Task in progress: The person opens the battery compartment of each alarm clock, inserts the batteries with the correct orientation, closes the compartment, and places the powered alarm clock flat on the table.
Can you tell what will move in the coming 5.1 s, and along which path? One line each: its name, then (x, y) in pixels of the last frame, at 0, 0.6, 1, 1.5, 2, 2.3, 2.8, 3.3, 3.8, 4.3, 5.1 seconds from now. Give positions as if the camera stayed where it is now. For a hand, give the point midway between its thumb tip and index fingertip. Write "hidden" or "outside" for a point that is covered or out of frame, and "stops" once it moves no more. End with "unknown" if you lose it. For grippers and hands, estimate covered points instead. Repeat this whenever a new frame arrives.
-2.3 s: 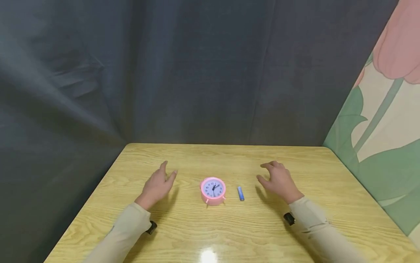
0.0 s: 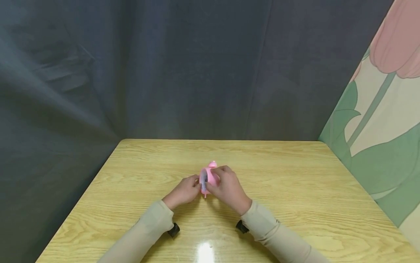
left hand: (208, 180) (212, 171) (212, 173) (212, 173) (205, 177) (205, 180) stops
right hand: (212, 178) (209, 180) (214, 190) (216, 194) (217, 192) (216, 193) (215, 187) (217, 189) (218, 188) (217, 189) (228, 178)

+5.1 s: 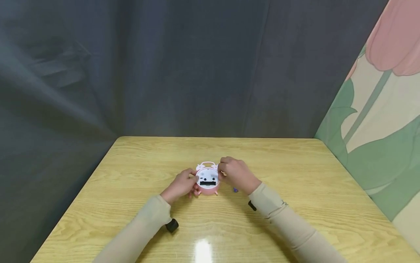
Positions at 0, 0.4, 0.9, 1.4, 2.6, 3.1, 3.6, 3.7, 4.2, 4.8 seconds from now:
blue battery: (236, 190) (236, 190) (236, 190) (236, 190) (222, 180) hidden hidden hidden (204, 183) (209, 182)
right hand: (227, 174) (244, 174) (247, 177) (246, 177) (221, 172) (211, 177) (211, 181) (211, 182) (214, 185) (213, 172)

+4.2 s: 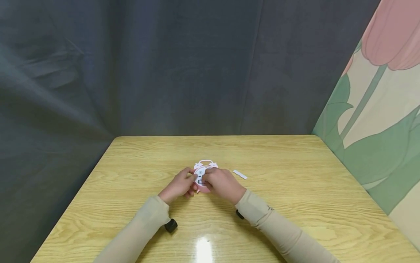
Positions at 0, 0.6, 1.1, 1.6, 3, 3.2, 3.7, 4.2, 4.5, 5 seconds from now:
right hand: (213, 184) (211, 171) (211, 171) (212, 173) (234, 168) (241, 175) (244, 175) (243, 175) (244, 178) (241, 175)

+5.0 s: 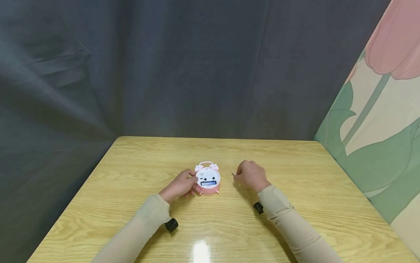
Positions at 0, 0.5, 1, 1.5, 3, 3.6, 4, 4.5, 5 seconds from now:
white battery cover: (234, 174) (224, 175) (209, 181) (207, 183) stops
right hand: (242, 178) (230, 177) (221, 185) (220, 184) (218, 174) (217, 179) stops

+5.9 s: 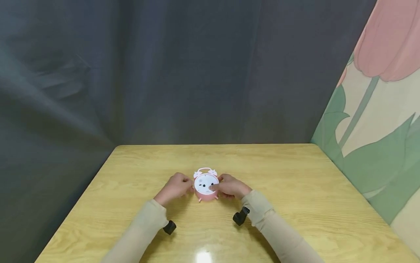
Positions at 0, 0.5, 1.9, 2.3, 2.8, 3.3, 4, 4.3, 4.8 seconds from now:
left hand: (198, 186) (200, 184) (201, 186) (201, 184) (201, 185) (201, 185) (209, 177) stops

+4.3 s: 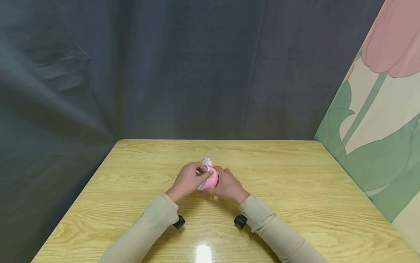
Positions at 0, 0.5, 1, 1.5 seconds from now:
left hand: (214, 174) (211, 173) (207, 173) (205, 171)

